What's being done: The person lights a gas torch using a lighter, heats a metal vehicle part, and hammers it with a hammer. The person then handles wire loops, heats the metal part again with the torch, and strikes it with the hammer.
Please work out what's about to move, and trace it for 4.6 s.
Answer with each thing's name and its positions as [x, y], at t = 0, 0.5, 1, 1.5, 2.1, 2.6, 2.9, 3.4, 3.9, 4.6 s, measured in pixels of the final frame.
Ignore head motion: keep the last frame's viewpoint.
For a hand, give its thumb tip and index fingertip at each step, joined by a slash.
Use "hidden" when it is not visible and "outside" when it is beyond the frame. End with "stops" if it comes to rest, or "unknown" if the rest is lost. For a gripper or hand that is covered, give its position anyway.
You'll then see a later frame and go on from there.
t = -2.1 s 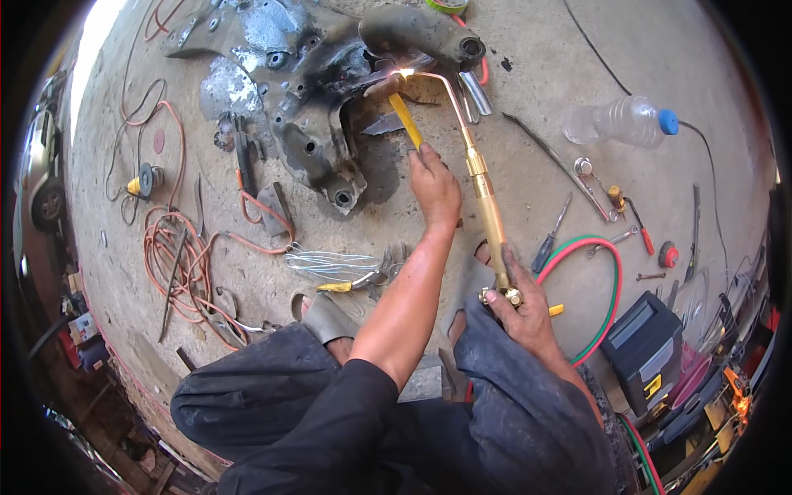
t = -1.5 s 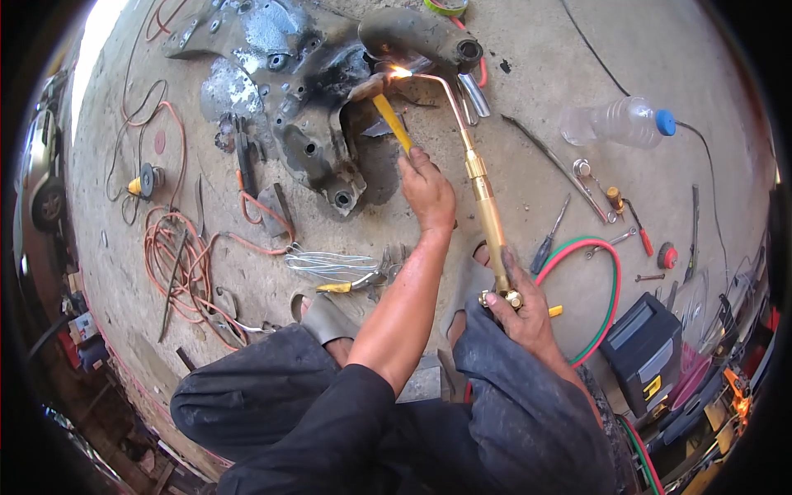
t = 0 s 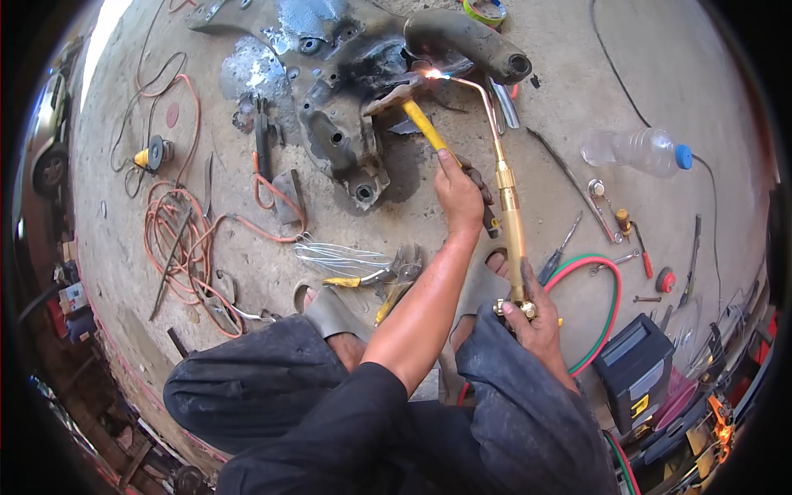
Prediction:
brass gas torch: [507, 193] [487, 192] [475, 186] [473, 187] [482, 190] [492, 194] [493, 192] [481, 189] [468, 185] [509, 200]
yellow-handled hammer: [439, 147] [411, 156] [398, 147] [400, 146] [415, 142] [426, 143] [421, 142] [279, 131] [312, 86] [327, 84]
left hand: [440, 150]/[469, 168] [417, 164]/[442, 177] [406, 154]/[420, 165] [409, 151]/[421, 165] [429, 147]/[428, 161] [434, 148]/[436, 163] [432, 148]/[435, 163] [291, 136]/[273, 147] [323, 102]/[298, 85] [336, 103]/[321, 82]
right hand: [505, 309]/[522, 264] [496, 305]/[511, 260] [486, 291]/[500, 244] [485, 294]/[498, 244] [490, 299]/[504, 250] [495, 305]/[513, 255] [495, 304]/[513, 255] [490, 299]/[506, 247] [481, 296]/[496, 244] [511, 315]/[527, 267]

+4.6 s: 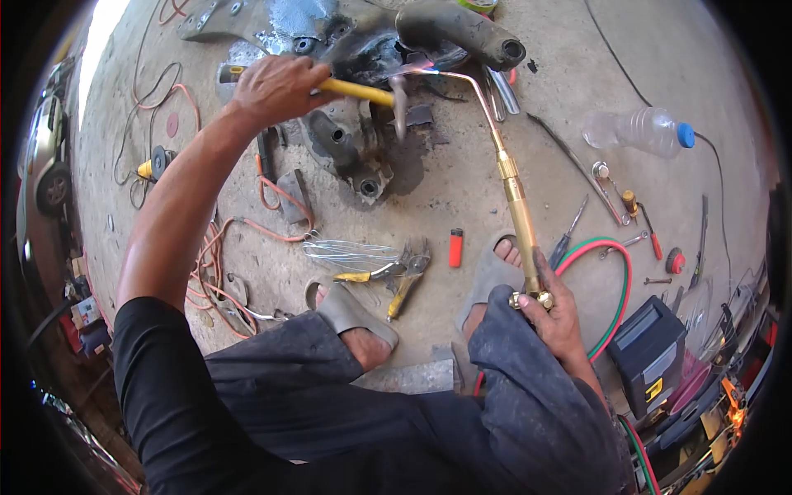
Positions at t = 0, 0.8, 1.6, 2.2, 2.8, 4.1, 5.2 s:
brass gas torch: [512, 187] [531, 188] [540, 205] [542, 211] [549, 212] [589, 198] [560, 187]
yellow-handled hammer: [322, 83] [340, 84] [430, 273] [452, 274] [452, 274] [389, 153] [411, 136]
left hand: [333, 101]/[316, 81] [353, 100]/[328, 85] [435, 268]/[445, 277] [350, 242]/[345, 244] [375, 255]/[365, 257] [392, 150]/[388, 147] [420, 134]/[405, 131]
right hand: [521, 302]/[534, 253] [532, 304]/[551, 253] [544, 328]/[563, 277] [549, 346]/[562, 286] [545, 361]/[567, 290] [553, 299]/[563, 286] [523, 276]/[535, 248]

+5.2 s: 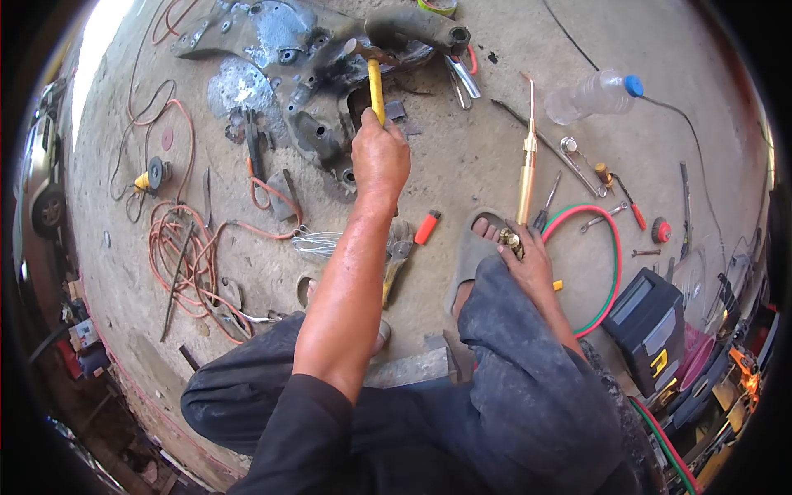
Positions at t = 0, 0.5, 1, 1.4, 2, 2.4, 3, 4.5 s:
yellow-handled hammer: [380, 118] [378, 113] [373, 115] [382, 128] [393, 122] [395, 121] [386, 123] [441, 230]
left hand: [390, 119]/[378, 119] [386, 110]/[375, 111] [383, 112]/[369, 108] [388, 133]/[368, 114] [396, 129]/[374, 110] [401, 130]/[379, 111] [397, 132]/[377, 112] [391, 256]/[381, 254]
right hand: [504, 249]/[512, 222] [503, 251]/[512, 221] [505, 238]/[518, 211] [507, 249]/[528, 212] [511, 252]/[529, 215] [512, 251]/[529, 215] [512, 252]/[529, 217] [507, 239]/[526, 206]

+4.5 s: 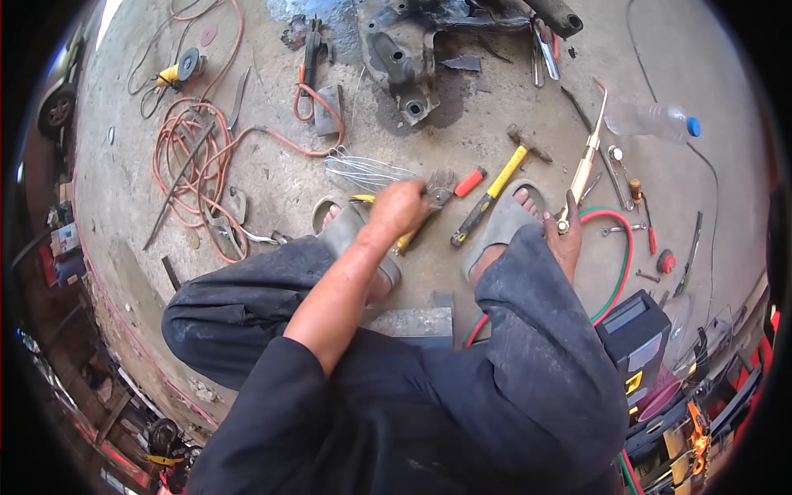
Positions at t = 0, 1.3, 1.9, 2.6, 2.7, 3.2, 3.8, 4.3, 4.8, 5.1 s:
brass gas torch: [588, 158] [504, 140] [506, 137] [516, 134] [531, 129] [556, 99] [594, 109] [582, 102] [549, 117] [543, 117]
red lighter: [470, 182] [388, 27] [387, 30] [390, 60] [450, 146] [474, 224] stops
bundle of wire loops: [369, 173] [369, 173] [369, 173] [369, 173] [369, 173] [373, 177] [329, 182] [264, 156] [385, 105] [380, 104]
left hand: [433, 199]/[421, 195] [364, 2]/[409, 22] [373, 2]/[398, 15] [381, 44]/[415, 67] [448, 120]/[463, 149] [358, 163]/[310, 164] [323, 165]/[327, 166] [247, 132]/[250, 114] [391, 85]/[390, 89] [390, 84]/[390, 86]
right hand: [545, 216]/[570, 192] [531, 281]/[524, 234] [530, 281]/[527, 235] [533, 276]/[532, 232] [537, 270]/[539, 223] [550, 270]/[561, 207] [575, 269]/[592, 204] [561, 265]/[578, 202] [528, 226]/[542, 184] [523, 224]/[536, 180]

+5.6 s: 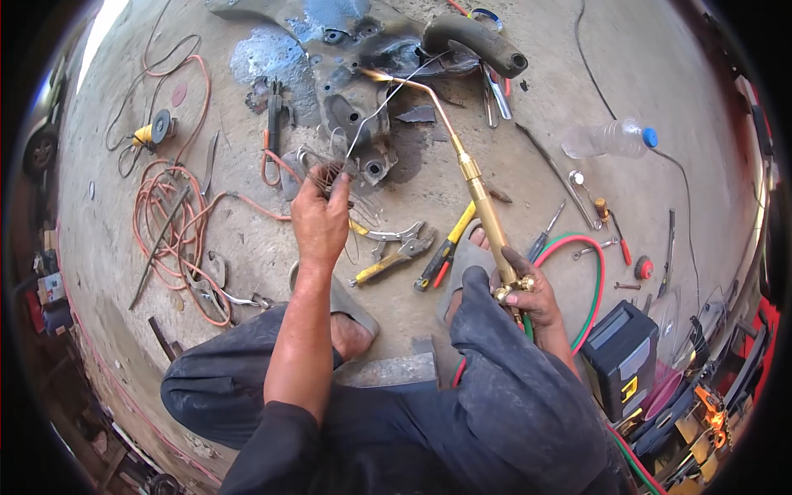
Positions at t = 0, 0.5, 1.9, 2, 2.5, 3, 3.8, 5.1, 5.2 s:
brass gas torch: [474, 183] [475, 184] [539, 176] [541, 175] [527, 171] [510, 170] [498, 175] [512, 161] [514, 162]
red lighter: [442, 272] [442, 272] [442, 272] [442, 272] [428, 204] [394, 61] [373, 48] [263, 169] [259, 176]
bundle of wire loops: [329, 192] [282, 187] [369, 209] [310, 210] stops
left hand: [338, 176]/[337, 171] [308, 167]/[309, 154] [325, 203]/[300, 196] [378, 225]/[362, 210] [442, 267]/[453, 246] [386, 32]/[416, 38] [349, 26]/[391, 58] [269, 164]/[287, 172] [251, 189]/[250, 196]
right hand: [509, 303]/[500, 249] [511, 312]/[503, 253] [546, 313]/[542, 267] [543, 315]/[541, 268] [535, 320]/[539, 270] [520, 315]/[520, 273] [516, 317]/[512, 277] [521, 314]/[521, 263] [522, 314]/[521, 261]

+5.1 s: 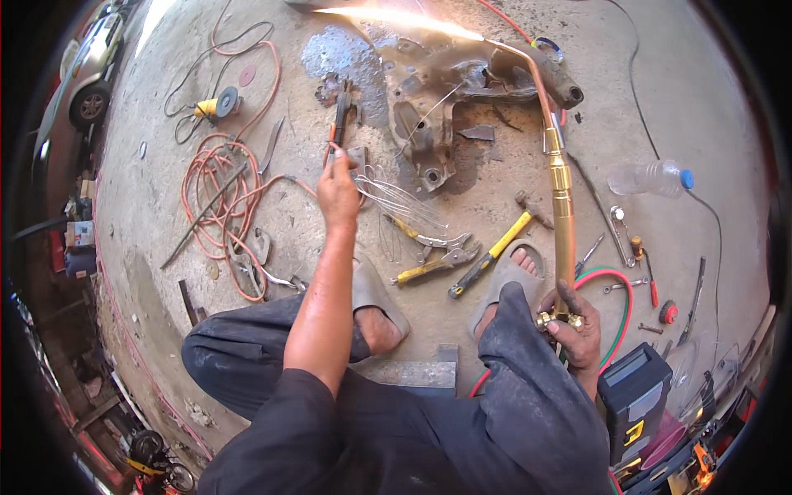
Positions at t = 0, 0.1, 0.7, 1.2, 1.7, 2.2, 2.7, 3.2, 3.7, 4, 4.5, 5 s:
brass gas torch: [561, 186] [563, 186] [558, 184] [547, 190] [542, 189] stops
red lighter: [332, 157] [326, 164] [296, 202] stops
bundle of wire loops: [396, 205] [396, 205] [427, 188] [475, 162] [513, 146] [514, 150] [511, 149] [503, 151] [516, 149] [513, 150] [495, 154] [497, 153]
left hand: [337, 154]/[351, 165] [312, 175]/[309, 182] [383, 188]/[380, 192] [426, 174]/[430, 163] [428, 172]/[432, 165] [431, 172]/[434, 165] stops
right hand: [549, 330]/[557, 281] [550, 329]/[558, 279] [539, 319]/[550, 274] [525, 288]/[534, 257] [523, 281]/[532, 249] [521, 280]/[532, 244] stops

